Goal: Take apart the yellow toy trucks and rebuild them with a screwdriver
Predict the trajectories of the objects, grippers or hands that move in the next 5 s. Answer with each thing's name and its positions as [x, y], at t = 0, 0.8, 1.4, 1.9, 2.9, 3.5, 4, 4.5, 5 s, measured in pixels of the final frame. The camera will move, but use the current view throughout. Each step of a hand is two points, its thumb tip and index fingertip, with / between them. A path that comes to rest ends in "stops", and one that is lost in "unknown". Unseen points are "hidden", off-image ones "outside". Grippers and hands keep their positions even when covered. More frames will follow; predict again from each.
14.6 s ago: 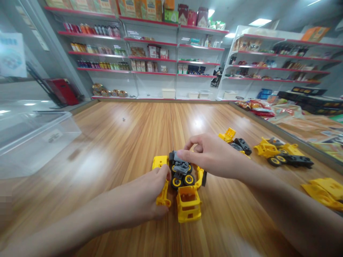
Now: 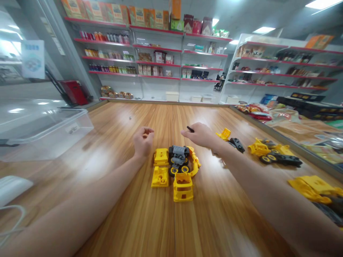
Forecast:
black toy screwdriver: [191, 130] [188, 149] [188, 144] [191, 143] [190, 148] [190, 150] [190, 140] [187, 156] [190, 172]
yellow truck cab: [183, 187] [183, 187] [183, 187] [183, 187] [183, 187] [183, 187] [183, 187] [183, 187] [191, 183]
black truck chassis: [178, 152] [178, 152] [178, 152] [178, 152] [179, 151] [178, 152] [179, 141] [167, 142] [166, 143]
gray plastic plate: [178, 151] [178, 151] [178, 152] [174, 153] [164, 154] [165, 160] stops
left hand: [153, 135]/[154, 134] [172, 152]/[176, 146] [174, 149]/[176, 148] [176, 149]/[175, 150] [165, 150]/[165, 153] [168, 149]/[167, 152] [171, 138]/[166, 143] [168, 136]/[170, 139] [171, 135]/[172, 140]
right hand: [185, 135]/[192, 140] [187, 154]/[181, 153] [183, 147]/[178, 146] [189, 148]/[185, 146] [186, 155]/[182, 149] [189, 156]/[183, 152] [187, 148]/[185, 143] [180, 168]/[184, 157] [196, 184]/[200, 174]

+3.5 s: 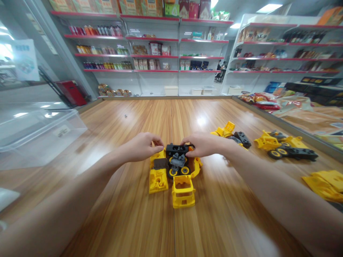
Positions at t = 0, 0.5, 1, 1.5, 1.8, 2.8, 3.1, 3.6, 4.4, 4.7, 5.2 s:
black toy screwdriver: [191, 146] [190, 136] [187, 153] [191, 169] [190, 133] [194, 174] [194, 173] [197, 176] [193, 180] [193, 180] [192, 176]
yellow truck cab: [183, 192] [183, 192] [183, 192] [191, 186] [182, 141] [177, 146] stops
black truck chassis: [177, 150] [177, 139] [163, 140] [161, 142] [170, 185] [164, 200] [170, 200] [168, 198] [149, 154] [156, 162] [143, 178]
left hand: [165, 148]/[164, 151] [167, 135]/[163, 141] [164, 134]/[166, 137] [166, 132]/[168, 138] [178, 166]/[180, 176] [170, 185]/[172, 186] [173, 186]/[173, 188] [170, 185]/[173, 184] [157, 152]/[152, 145] [159, 170]/[155, 152] [150, 182]/[137, 164]
right hand: [189, 154]/[182, 150] [185, 146]/[184, 140] [177, 171]/[182, 157] [197, 189]/[201, 176] [186, 143]/[191, 139] [185, 176]/[189, 168] [184, 177]/[193, 171] [185, 179]/[185, 167] [183, 182]/[189, 176] [182, 183]/[188, 174] [185, 183]/[187, 174]

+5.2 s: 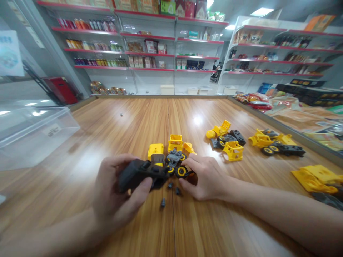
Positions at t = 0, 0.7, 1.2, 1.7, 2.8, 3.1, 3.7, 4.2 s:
black toy screwdriver: [191, 173] [194, 169] [193, 172] [192, 172] [191, 178] [191, 179] [191, 184] [188, 231]
black truck chassis: [142, 176] [167, 186] [158, 157] [155, 161] [146, 154] [147, 156] [148, 162] [136, 179]
black wheel with yellow hub: [182, 171] [185, 166] [182, 167] [182, 169] [179, 173] [179, 174] [179, 177] [172, 226]
left hand: [150, 179]/[136, 162] [165, 176]/[168, 176] [150, 166]/[158, 157] [156, 163]/[145, 154] [150, 159]/[138, 152] [150, 162]/[138, 155] [150, 165]/[142, 159] [137, 176]/[138, 166]
right hand: [184, 180]/[185, 171] [184, 173]/[187, 166] [182, 175]/[185, 167] [181, 178]/[184, 168] [181, 183]/[182, 172] [181, 184]/[182, 173] [181, 187]/[181, 175] [178, 252]/[170, 218]

